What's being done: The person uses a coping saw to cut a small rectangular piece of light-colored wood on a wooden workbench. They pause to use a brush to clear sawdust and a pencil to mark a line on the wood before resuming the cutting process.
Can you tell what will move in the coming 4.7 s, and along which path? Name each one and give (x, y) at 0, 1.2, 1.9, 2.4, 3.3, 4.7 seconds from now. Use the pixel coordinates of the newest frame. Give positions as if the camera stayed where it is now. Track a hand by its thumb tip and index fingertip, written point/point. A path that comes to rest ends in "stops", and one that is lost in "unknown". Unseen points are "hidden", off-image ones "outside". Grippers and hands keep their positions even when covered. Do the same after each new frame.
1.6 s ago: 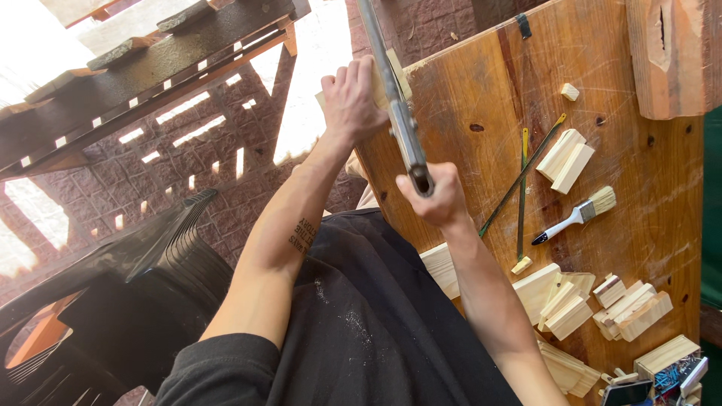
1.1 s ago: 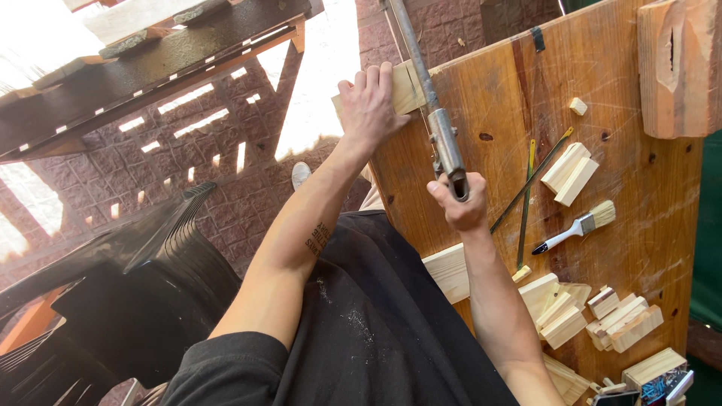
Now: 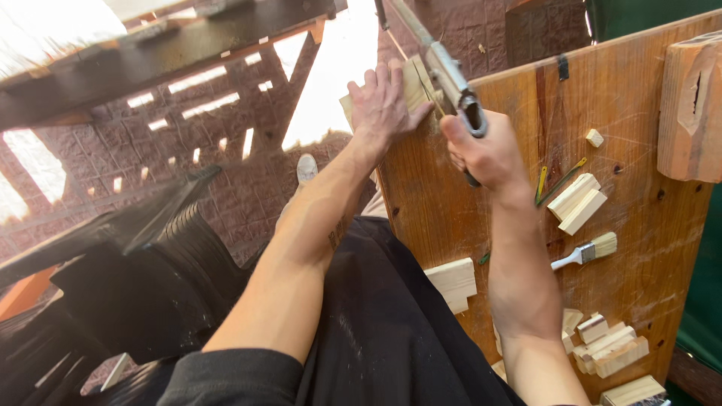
metal-framed hacksaw: (429, 62) (468, 110) (429, 33) (429, 39) (449, 85) (471, 116)
right hand: (441, 123)/(459, 141) (518, 190)/(531, 235) (447, 70)/(449, 106) (432, 76)/(437, 111) (454, 144)/(462, 182) (484, 178)/(480, 219)

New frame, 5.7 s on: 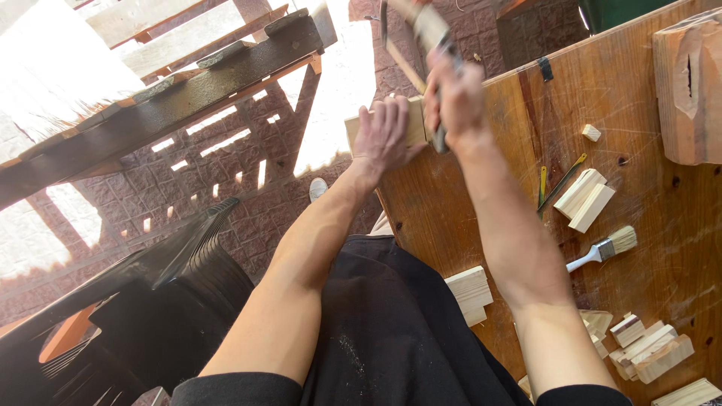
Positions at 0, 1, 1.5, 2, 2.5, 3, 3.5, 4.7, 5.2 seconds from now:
metal-framed hacksaw: (420, 39) (548, 136) (515, 161) (498, 162) (495, 157) stops
small rectangular wood piece with saw cut: (389, 127) (384, 131) (418, 134) (437, 190) (481, 209) (480, 226) (478, 230) (459, 207) (387, 143)
loose yellow-tipped hacksaw blade: (543, 205) (543, 205) (543, 205) (543, 205) (543, 205) (543, 205) (554, 205) (595, 213) (457, 131)
left hand: (428, 142)/(399, 100) (404, 158)/(393, 98) (446, 160)/(416, 117) (448, 147)/(472, 183) (481, 236)/(485, 188) (483, 252)/(484, 205) (485, 255)/(481, 212) (466, 231)/(461, 186) (406, 167)/(398, 113)
right hand: (428, 54)/(429, 95) (542, 257)/(533, 272) (478, 260)/(491, 268) (453, 255)/(467, 254) (527, 247)/(540, 243) (527, 241)/(533, 243) (517, 231)/(522, 235) (543, 219)/(552, 219) (455, 200)/(455, 198)

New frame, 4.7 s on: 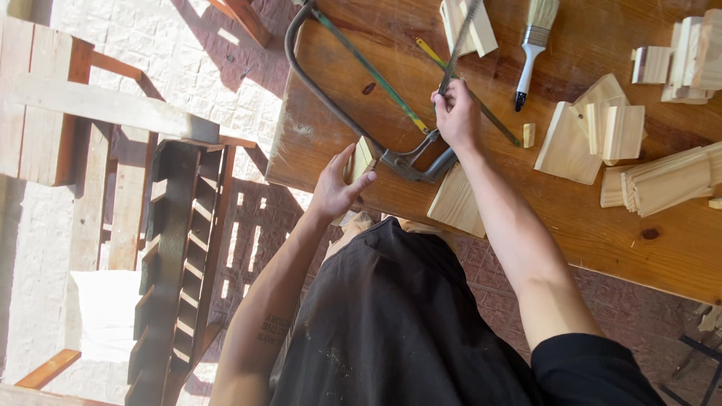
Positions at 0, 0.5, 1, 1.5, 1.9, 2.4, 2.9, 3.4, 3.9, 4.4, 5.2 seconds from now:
small rectangular wood piece with saw cut: (361, 162) (280, 173) (279, 172) (281, 168) (269, 166) (269, 166) (274, 168) (279, 172) (282, 175) (275, 169) (281, 171)
loose yellow-tipped hacksaw blade: (456, 54) (290, 127) (245, 145) (258, 150) (272, 166) (271, 162) (268, 161) (268, 159) (269, 154) (275, 171) (255, 150)
left hand: (377, 175)/(353, 145) (309, 173)/(263, 150) (312, 166)/(259, 146) (309, 168)/(259, 142) (296, 161)/(257, 149) (296, 158)/(257, 148) (301, 164)/(267, 152) (309, 173)/(265, 143) (315, 172)/(267, 148) (308, 164)/(263, 143) (310, 171)/(270, 143)
right hand: (439, 96)/(443, 89) (356, 159)/(359, 157) (321, 162)/(296, 154) (330, 165)/(307, 155) (349, 180)/(334, 167) (340, 166)/(355, 180) (334, 171)/(347, 185) (326, 170)/(336, 184) (320, 160)/(327, 175) (339, 180)/(348, 196) (311, 159)/(321, 175)

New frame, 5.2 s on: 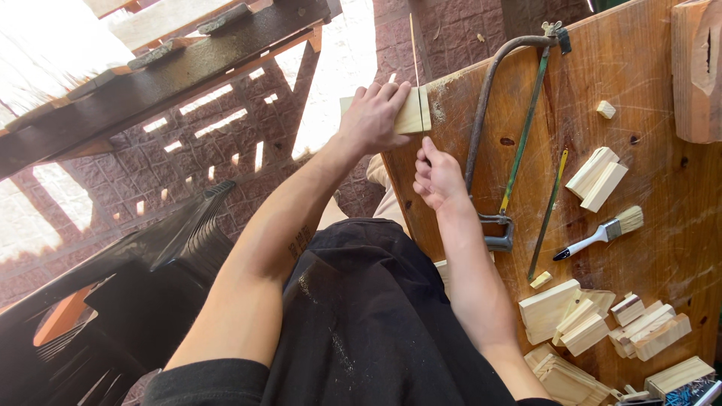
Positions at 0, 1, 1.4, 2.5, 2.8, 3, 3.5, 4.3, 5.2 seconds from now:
small rectangular wood piece with saw cut: (388, 114) (397, 96) (394, 98) (387, 85) (377, 109) (387, 109) (382, 112) stops
loose yellow-tipped hacksaw blade: (419, 85) (422, 92) (413, 72) (425, 103) (428, 121) (428, 119) (417, 104) (405, 68) (415, 87)
left hand: (408, 141)/(408, 85) (413, 120)/(401, 78) (417, 118)/(399, 93) (409, 94)/(391, 97) (404, 104)/(384, 101) (412, 96)/(397, 93) (404, 132)/(392, 81) (409, 136)/(391, 81) (410, 136)/(393, 81)
right hand: (426, 136)/(420, 156) (443, 166)/(433, 134) (434, 144)/(426, 110) (451, 181)/(440, 150) (452, 194)/(441, 161) (445, 198)/(437, 162) (443, 173)/(431, 138) (423, 132)/(417, 100) (432, 135)/(426, 106)

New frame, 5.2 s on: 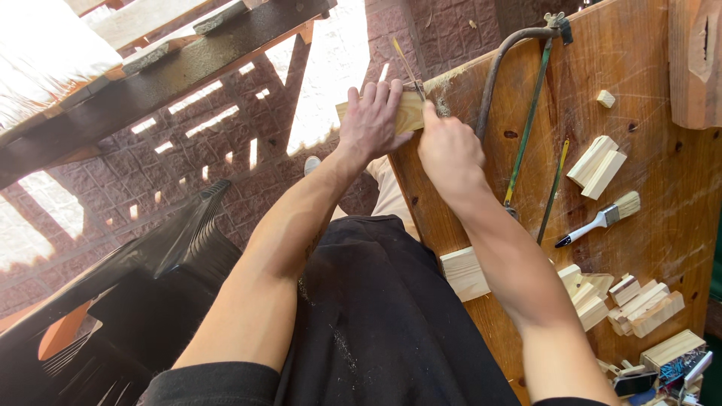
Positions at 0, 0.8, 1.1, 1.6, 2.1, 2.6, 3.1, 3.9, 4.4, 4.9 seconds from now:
small rectangular wood piece with saw cut: (384, 114) (383, 114) (383, 113) (384, 115) (380, 115) (380, 113) (387, 113) (385, 116) (381, 143) (389, 200)
loose yellow-tipped hacksaw blade: (417, 86) (419, 94) (418, 90) (420, 95) (407, 61) (406, 56) (445, 162) (445, 140) (511, 157) (546, 191)
left hand: (412, 133)/(395, 80) (411, 133)/(395, 79) (412, 132)/(393, 78) (414, 132)/(395, 80) (414, 132)/(394, 79) (412, 132)/(393, 77) (417, 127)/(394, 76) (403, 145)/(389, 80) (398, 173)/(381, 115) (404, 228)/(379, 176)
right hand: (436, 133)/(428, 104) (441, 134)/(431, 111) (439, 145)/(430, 114) (443, 158)/(436, 123) (427, 127)/(418, 90) (427, 128)/(418, 90) (503, 231)/(476, 195) (468, 215)/(464, 192) (506, 224)/(516, 204) (540, 218)/(537, 215)

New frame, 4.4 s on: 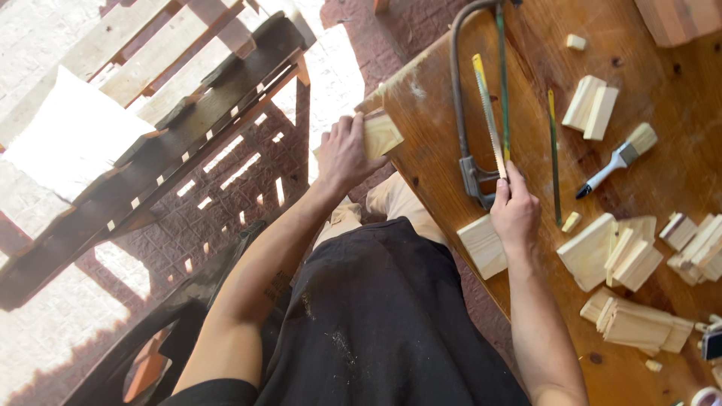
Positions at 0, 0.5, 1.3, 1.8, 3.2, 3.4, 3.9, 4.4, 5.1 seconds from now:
small rectangular wood piece with saw cut: (367, 139) (387, 187) (353, 203) (322, 198) (204, 179) (227, 184) (284, 175) (371, 145) (387, 137)
loose yellow-tipped hacksaw blade: (491, 122) (537, 144) (537, 144) (537, 144) (537, 144) (537, 144) (537, 144) (537, 144) (551, 144)
white-handled paintbrush: (618, 159) (618, 159) (653, 80) (421, 142) (415, 146) (408, 56) (564, 78) (610, 157) (616, 155)
left hand: (388, 161)/(361, 116) (406, 209)/(373, 169) (373, 217)/(333, 190) (342, 212)/(302, 184) (232, 186)/(185, 174) (251, 192)/(206, 178) (310, 189)/(266, 165) (390, 169)/(355, 123) (401, 161)/(373, 114)
right hand: (503, 182)/(507, 162) (548, 176)/(545, 175) (683, 127)/(691, 132) (419, 127)/(417, 132) (406, 135)/(406, 137) (413, 74)/(412, 72) (557, 115)/(552, 110) (551, 183)/(569, 164) (524, 170)/(533, 169)

